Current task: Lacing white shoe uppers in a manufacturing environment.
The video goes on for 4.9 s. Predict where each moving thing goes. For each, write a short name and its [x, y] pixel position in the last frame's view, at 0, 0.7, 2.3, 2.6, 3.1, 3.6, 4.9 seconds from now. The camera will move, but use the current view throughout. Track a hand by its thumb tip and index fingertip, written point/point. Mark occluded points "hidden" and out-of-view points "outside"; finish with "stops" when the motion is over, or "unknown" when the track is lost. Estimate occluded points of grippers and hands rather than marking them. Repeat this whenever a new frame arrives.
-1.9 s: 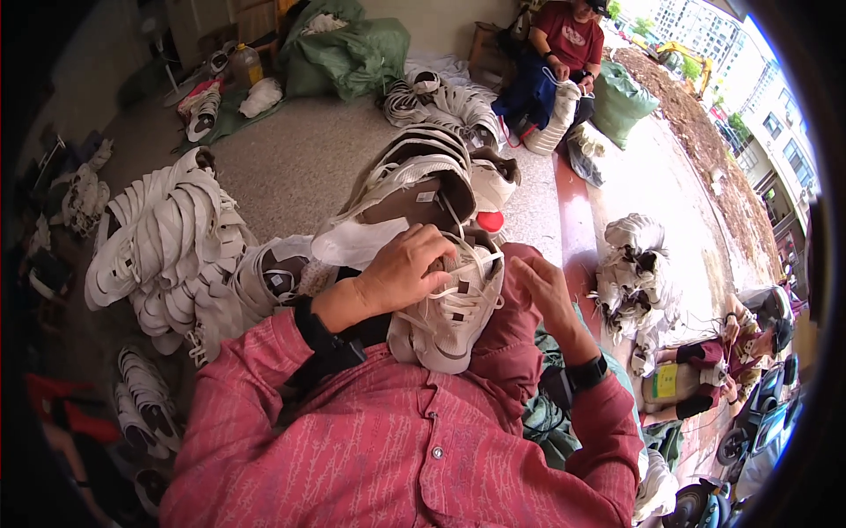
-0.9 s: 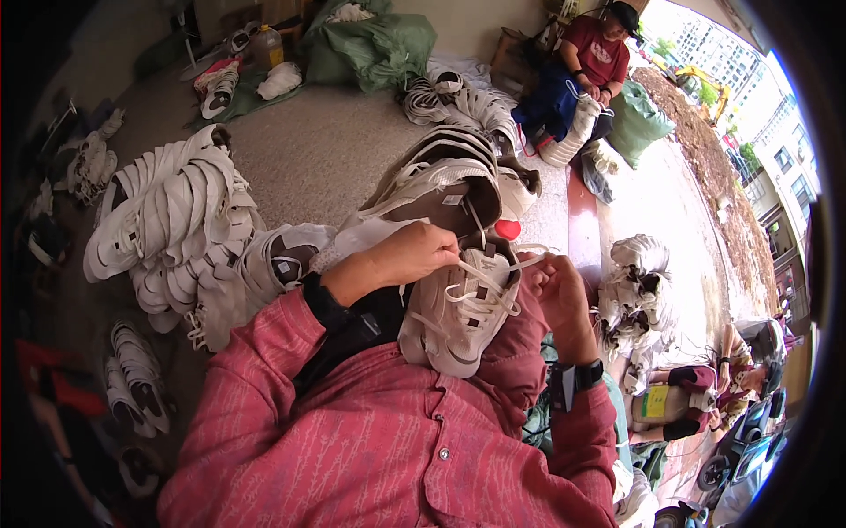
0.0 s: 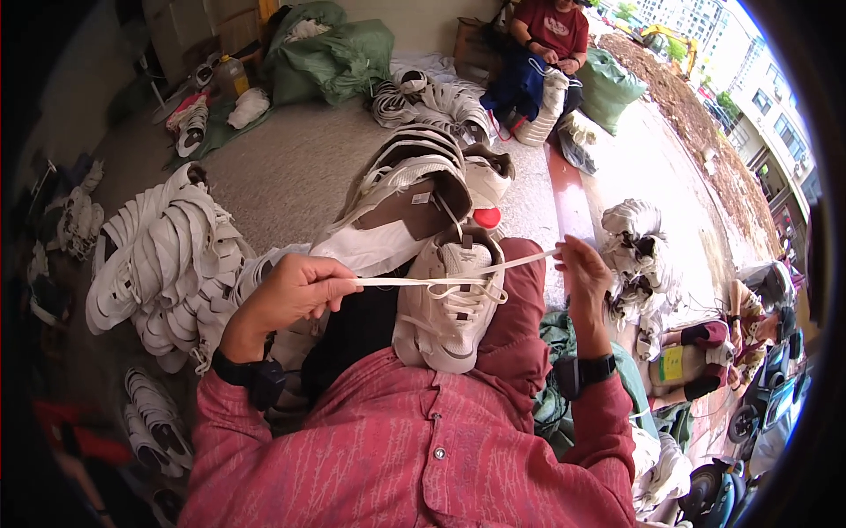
left hand: [349, 283]/[353, 291] [318, 234]/[335, 234] [481, 270]/[484, 268] [478, 273]/[483, 266] [479, 277]/[485, 266] unknown
right hand: [568, 248]/[566, 237] [587, 269]/[583, 263] [501, 286]/[495, 293] [498, 286]/[492, 292] [510, 282]/[508, 293] [510, 280]/[508, 292] [504, 276]/[503, 253]

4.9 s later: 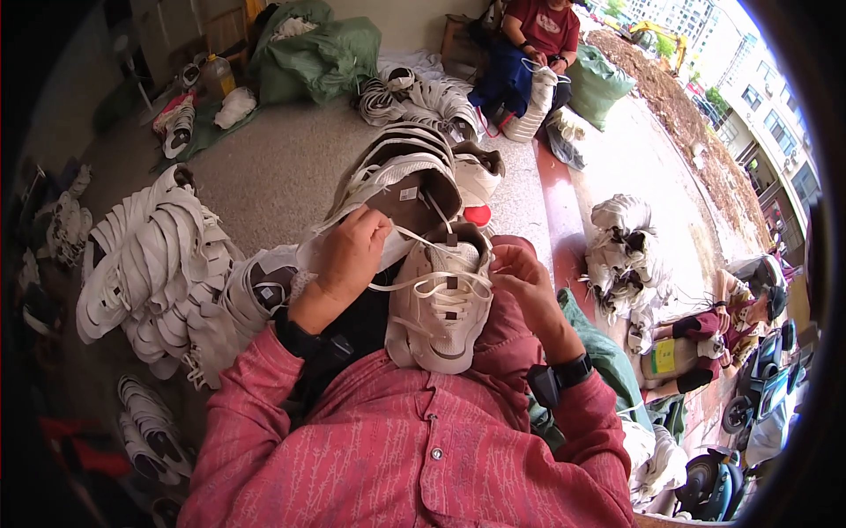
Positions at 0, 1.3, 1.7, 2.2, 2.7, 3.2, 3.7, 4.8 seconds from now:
white shoelace: [443, 279] [448, 282] [451, 277] [442, 276] [438, 267] [452, 279] [450, 283] [457, 288]
left hand: [384, 231]/[385, 225] [439, 280]/[434, 274] [435, 250]/[432, 260] [295, 248]/[298, 261] [297, 201]/[309, 192] [417, 261]/[415, 258] [419, 272]/[414, 278] [446, 275]/[440, 262]
right hand: [496, 275]/[495, 251] [490, 287]/[493, 279] [494, 282]/[499, 271] [490, 257]/[489, 252] [465, 264]/[473, 260] [475, 245]/[473, 242] [464, 252]/[460, 244] [462, 249]/[461, 248]

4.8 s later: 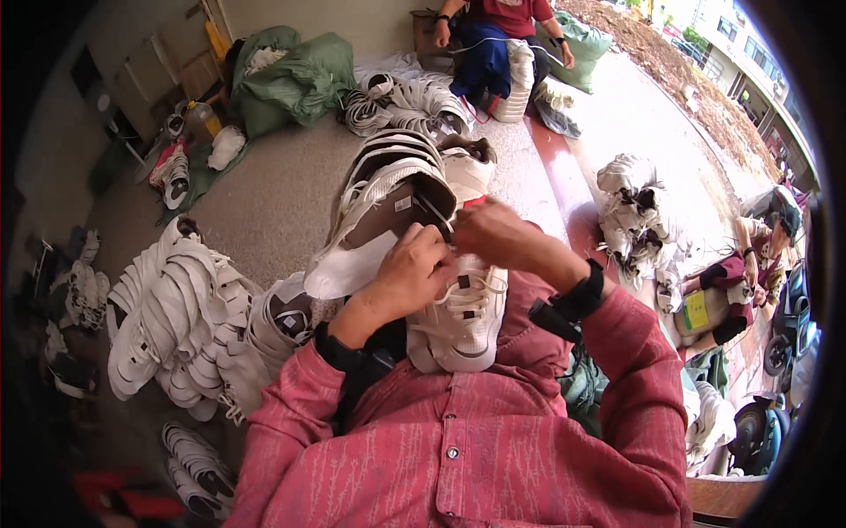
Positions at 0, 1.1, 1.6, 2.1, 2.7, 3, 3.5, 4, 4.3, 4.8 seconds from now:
white shoe upper: [467, 304] [470, 298] [472, 297] [470, 297] [465, 299] [463, 300] [466, 296] [472, 286] [456, 284] [414, 246]
white shoelace: [469, 285] [490, 286] [491, 286] [495, 287] [487, 283] [487, 283] [487, 283] [487, 283] [487, 283] hidden
left hand: [455, 275]/[446, 263] [436, 304]/[433, 288] [440, 296]/[441, 281] [423, 309]/[431, 287] [407, 299]/[415, 263] [398, 292]/[408, 269] [408, 260]/[410, 257] [416, 236]/[434, 210] [423, 197]/[429, 198] [430, 186]/[427, 181]
right hand: [467, 245]/[467, 243] [509, 296]/[494, 276] [509, 289]/[509, 279] [509, 281]/[506, 282] [474, 227]/[466, 236] [493, 226]/[476, 231] [506, 296]/[501, 305] [521, 277]/[495, 284] [474, 266]/[462, 253] [396, 228]/[406, 232]

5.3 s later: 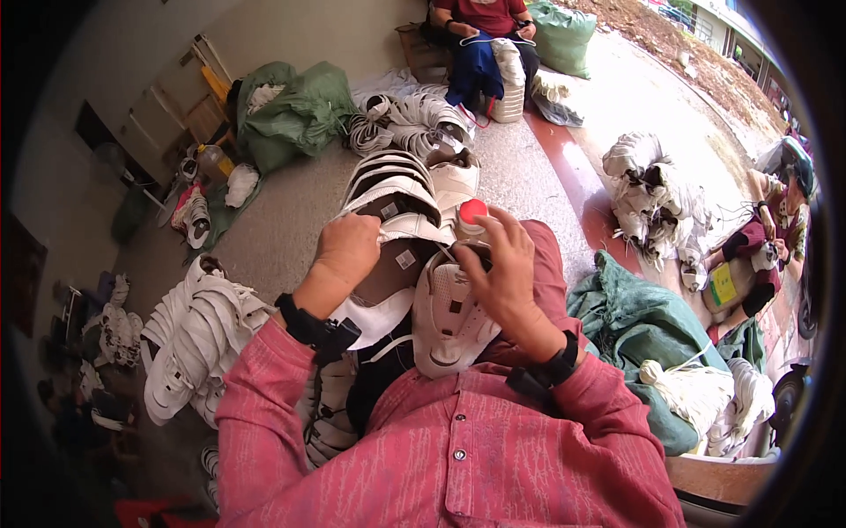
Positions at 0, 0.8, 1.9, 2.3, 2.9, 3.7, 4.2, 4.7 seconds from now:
white shoe upper: [381, 280] [365, 224] [353, 220] stops
white shoe upper: [452, 314] [453, 300] [455, 297] [450, 297] [451, 294] [448, 297] [444, 294] [454, 294]
stack of nested white shoe uppers: [390, 185] [398, 172] [382, 169] stops
left hand: [371, 235]/[370, 232] [373, 207]/[380, 174] [449, 231]/[443, 233] [429, 224]/[430, 237] [445, 243]/[433, 228] [427, 239]/[428, 228] [421, 238]/[422, 226] [439, 242]/[440, 233]
right hand: [467, 252]/[480, 221] [454, 226]/[442, 225] [460, 233]/[455, 217] [469, 224]/[453, 220] [506, 315]/[510, 310] [625, 373]/[623, 375] [659, 350]/[661, 347] [645, 352]/[647, 355]

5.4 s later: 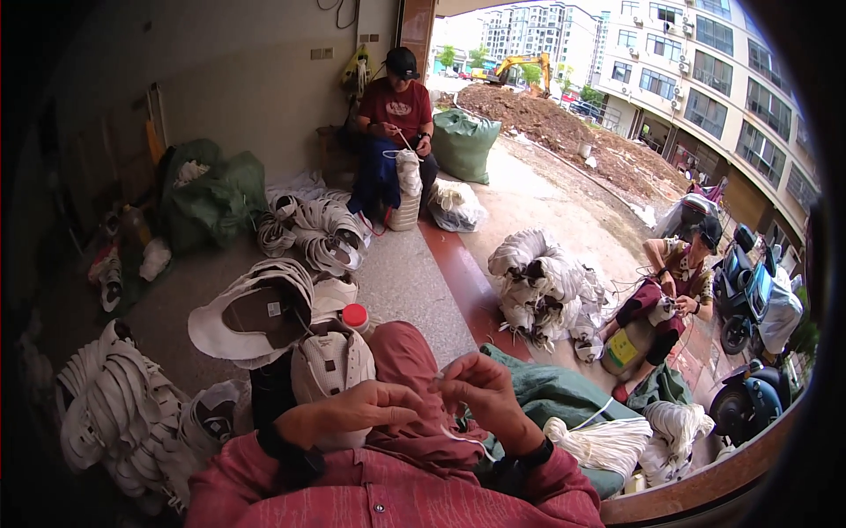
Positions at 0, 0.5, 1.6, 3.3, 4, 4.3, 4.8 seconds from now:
white shoelace: [456, 433] [426, 403] [357, 440] hidden [385, 407] [369, 436] [351, 460]
left hand: [413, 424]/[430, 399] [396, 408]/[402, 419] [127, 376]/[130, 366] [373, 363]/[397, 364] [147, 378]/[151, 364] [118, 396]/[119, 387] [117, 358]/[120, 347]
right hand: [445, 386]/[443, 380] [449, 400]/[436, 380] [537, 438]/[549, 431] [379, 409]/[363, 357] [607, 339]/[602, 336] [614, 350]/[610, 346] [640, 368]/[637, 356]

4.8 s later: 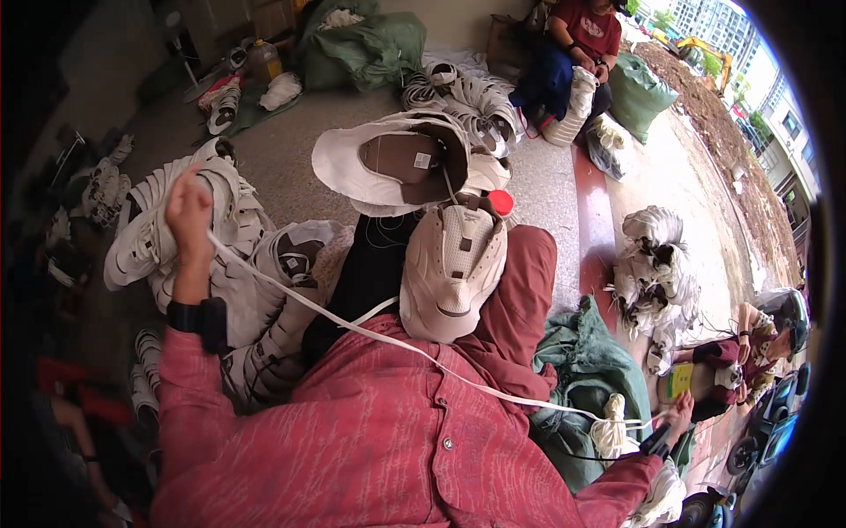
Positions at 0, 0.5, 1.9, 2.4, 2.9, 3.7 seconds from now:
white shoelace: [423, 354] [437, 349] [437, 341] [436, 340] [435, 341] [382, 269]
left hand: [194, 178]/[202, 166] [453, 259]/[455, 257] [448, 279]/[450, 271] [443, 273]/[445, 264] [440, 279]/[443, 270] [253, 231]/[260, 230]
right hand: [681, 401]/[686, 387] [502, 280]/[498, 273] [468, 284]/[473, 283] [464, 286]/[468, 279] [466, 285]/[463, 276] [479, 345]/[482, 336]

